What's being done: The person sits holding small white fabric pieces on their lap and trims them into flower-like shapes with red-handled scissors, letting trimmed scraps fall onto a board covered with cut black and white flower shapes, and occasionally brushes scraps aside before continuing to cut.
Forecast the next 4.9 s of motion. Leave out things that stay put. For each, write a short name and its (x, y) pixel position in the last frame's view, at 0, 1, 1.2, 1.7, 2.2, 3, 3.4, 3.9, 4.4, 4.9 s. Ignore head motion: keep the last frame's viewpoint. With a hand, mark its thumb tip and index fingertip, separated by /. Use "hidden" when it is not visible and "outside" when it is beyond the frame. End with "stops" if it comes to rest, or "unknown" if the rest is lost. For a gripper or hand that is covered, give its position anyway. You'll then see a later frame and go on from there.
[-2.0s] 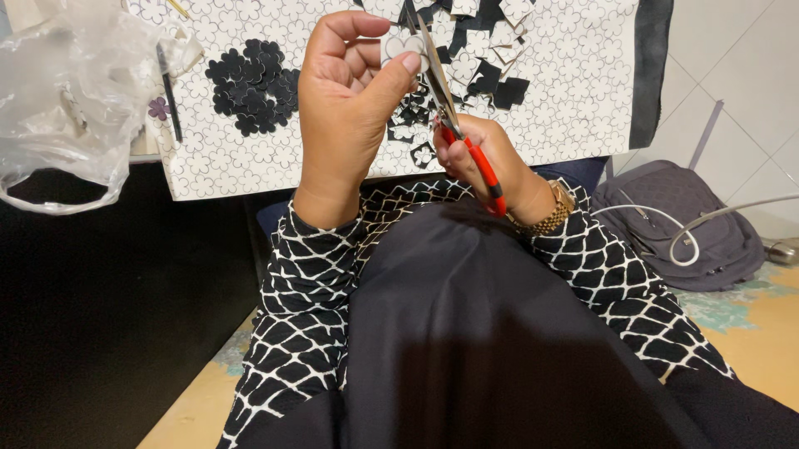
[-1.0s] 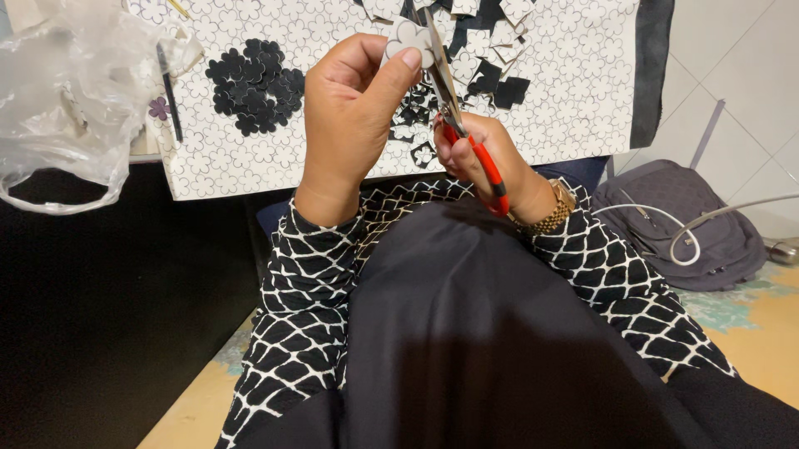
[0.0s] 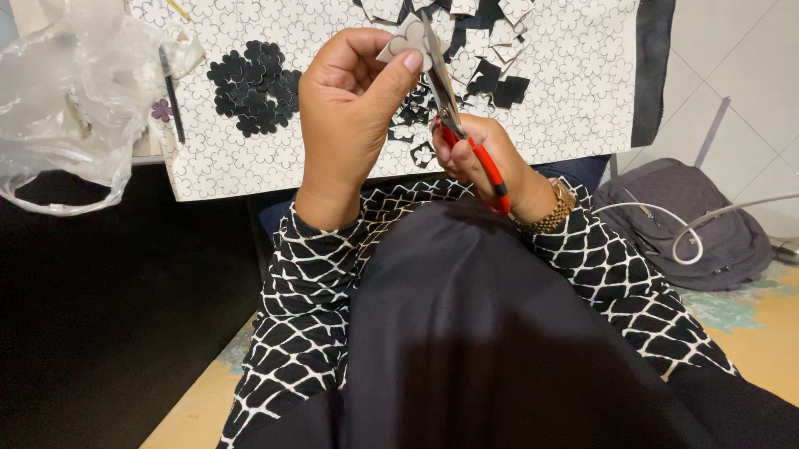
white fabric piece with flower outline: (408, 44) (404, 52) (404, 53) (412, 59) (416, 65) (426, 71) (433, 75) (441, 77) (455, 73) (447, 68)
left hand: (412, 59)/(405, 48) (400, 63)/(371, 40) (398, 65)/(368, 41) (406, 69)/(372, 47) (418, 74)/(386, 53) (428, 81)/(418, 81) (433, 78)/(424, 76) (436, 87)/(428, 84) (448, 83)/(440, 84) (435, 73)/(430, 74)
right hand: (462, 148)/(445, 159) (461, 156)/(446, 170) (458, 157)/(441, 169) (459, 159)/(440, 168) (461, 158)/(418, 139) (473, 159)/(422, 136) (476, 155)/(424, 132) (476, 151)/(431, 137) (471, 148)/(439, 144) (469, 141)/(438, 140)

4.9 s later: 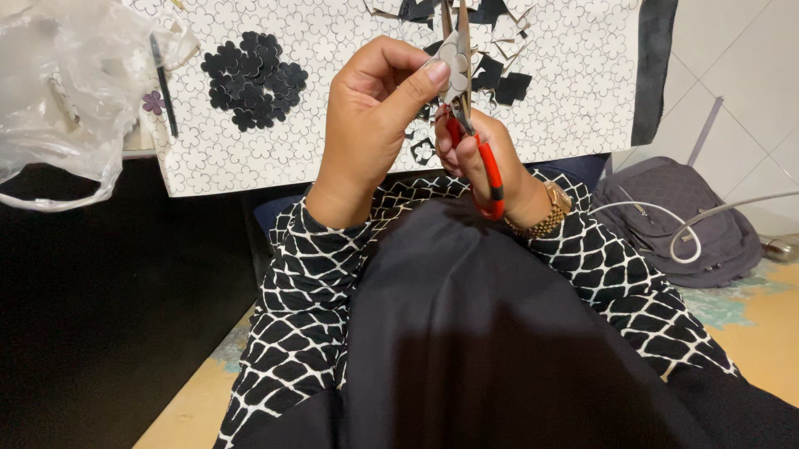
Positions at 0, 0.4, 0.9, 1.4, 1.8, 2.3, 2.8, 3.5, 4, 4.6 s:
red-handled scissors: (461, 111) (458, 109) (452, 109) (449, 114) (447, 118) stops
white fabric piece with flower outline: (449, 66) (438, 66) (421, 64) (409, 64) (405, 64) (393, 51) (396, 51) (399, 43) (402, 45) (408, 57)
left hand: (438, 71)/(432, 72) (424, 65)/(421, 66) (409, 58)/(407, 56) (404, 58)/(399, 48) (397, 59)/(395, 55) (399, 62)/(386, 39) (404, 63)/(390, 40) (400, 54)/(385, 30) (403, 58)/(382, 31) (409, 68)/(383, 26)
right hand: (471, 142)/(438, 139) (468, 143)/(444, 150) (462, 143)/(444, 154) (460, 145)/(444, 158) (456, 146)/(445, 162) (454, 144)/(446, 164) (450, 150)/(437, 163) (452, 146)/(441, 161) (453, 151)/(438, 162) (461, 155)/(441, 164)

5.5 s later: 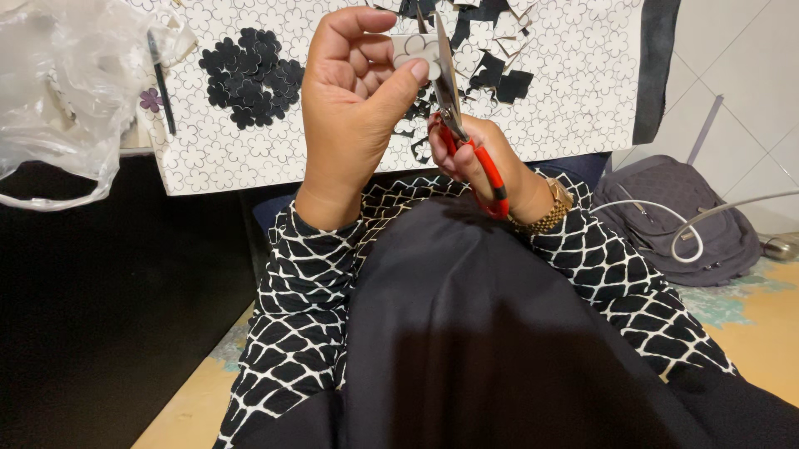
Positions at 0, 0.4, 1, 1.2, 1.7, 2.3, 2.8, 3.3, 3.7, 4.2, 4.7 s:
white fabric piece with flower outline: (416, 55) (414, 49) (416, 46) (416, 47) (415, 43) (431, 73) (443, 74) (451, 74) (448, 69) (441, 64) (424, 60)
left hand: (419, 67)/(390, 29) (412, 67)/(378, 17) (407, 64)/(364, 14) (407, 65)/(361, 16) (403, 58)/(360, 17) (430, 81)/(423, 74) (442, 82)/(435, 83) (448, 84)/(432, 87) (449, 77)/(433, 84) (435, 73)/(425, 79) (419, 61)/(416, 62)
right hand: (470, 153)/(438, 153) (466, 155)/(446, 162) (461, 157)/(444, 163) (462, 155)/(447, 164) (461, 155)/(448, 163) (475, 154)/(428, 140) (477, 152)/(431, 138) (477, 151)/(431, 138) (472, 145)/(444, 151) (470, 142)/(449, 154) (465, 137)/(451, 156)

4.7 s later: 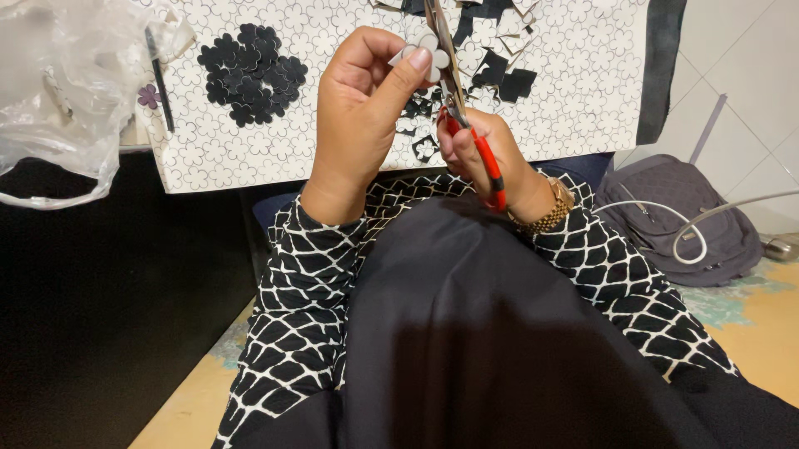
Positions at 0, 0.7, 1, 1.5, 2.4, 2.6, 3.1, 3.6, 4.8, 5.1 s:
red-handled scissors: (456, 106) (464, 94) (475, 83) (482, 81) (485, 79) (488, 76) (466, 90) (452, 91) (460, 101) (460, 100)
white fabric piece with flower outline: (422, 57) (401, 77) (398, 83) (402, 77) (399, 78) (404, 81) (409, 45) (421, 20) (436, 39) (439, 38)
left hand: (417, 58)/(414, 59) (400, 77)/(402, 72) (395, 87)/(399, 77) (397, 88)/(407, 63) (395, 80)/(404, 70) (400, 83)/(405, 76) (404, 53)/(403, 47) (417, 34)/(408, 39) (431, 52)/(427, 58) (434, 52)/(430, 52)
right hand: (464, 134)/(449, 154) (470, 107)/(454, 130) (475, 98)/(462, 122) (468, 99)/(463, 119) (468, 99)/(465, 118) (471, 98)/(468, 118) (456, 110)/(455, 126) (453, 147)/(415, 104) (460, 156)/(428, 125) (463, 154)/(423, 125)

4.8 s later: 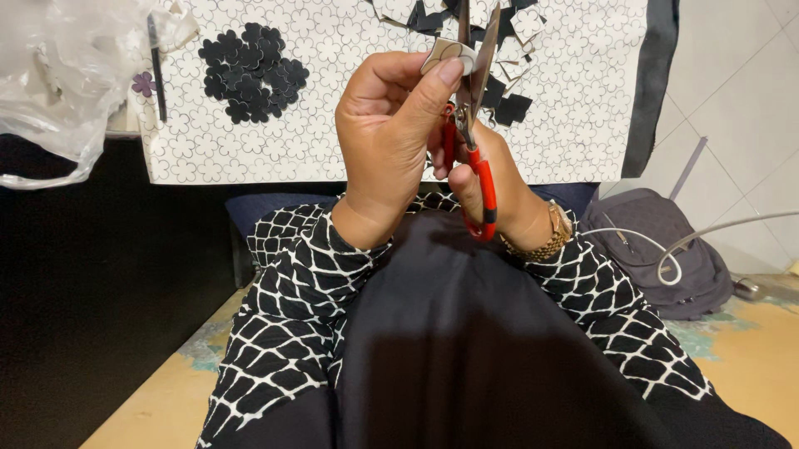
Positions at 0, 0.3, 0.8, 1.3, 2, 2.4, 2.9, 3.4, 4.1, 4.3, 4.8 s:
red-handled scissors: (467, 122) (467, 121) (465, 120) (461, 121) (461, 128) (464, 126) (465, 131) (465, 132) (459, 137) stops
white fabric piece with flower outline: (449, 59) (452, 58) (450, 57) (438, 53) (432, 51) (435, 41) (437, 54) (431, 55) (426, 62) stops
left hand: (444, 71)/(439, 77) (447, 72)/(442, 72) (443, 71)/(441, 73) (435, 71)/(427, 60) (423, 66)/(418, 51) (437, 67)/(437, 58) (439, 77)/(436, 77) (434, 76)/(430, 78) (426, 76)/(423, 78) stops
right hand: (464, 178)/(431, 142) (467, 176)/(426, 142) (471, 174)/(433, 150) (475, 173)/(434, 153) (483, 172)/(448, 174) (479, 164)/(446, 168) (481, 172)/(437, 154) (481, 173)/(451, 171) (472, 177)/(445, 174) (471, 174)/(446, 172) (470, 174)/(451, 178)

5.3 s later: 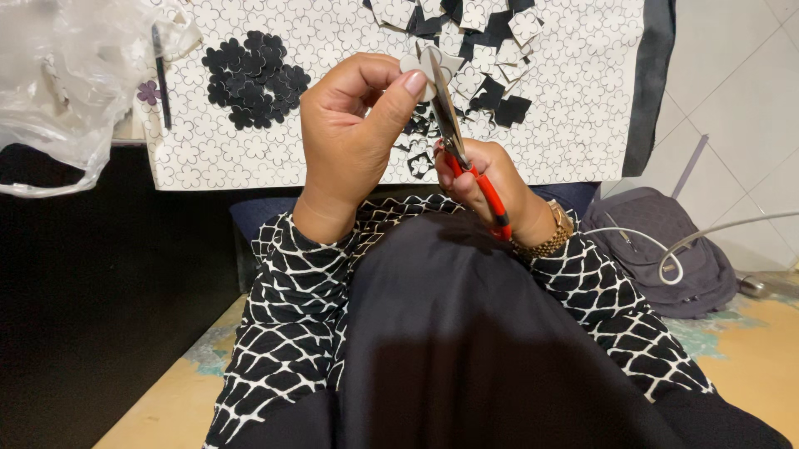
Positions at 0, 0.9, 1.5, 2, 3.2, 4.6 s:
white fabric piece with flower outline: (426, 72) (424, 78) (432, 91) (443, 90) (455, 101) (456, 102)
left hand: (414, 82)/(410, 90) (416, 84)/(410, 93) (430, 96)/(424, 99) (444, 101)/(434, 94) (450, 101)/(442, 97) (450, 105)/(436, 109)
right hand: (464, 178)/(452, 184) (463, 179)/(447, 185) (472, 180)/(423, 158) (478, 179)/(432, 166) (486, 182)/(436, 163) (482, 185)/(433, 162)

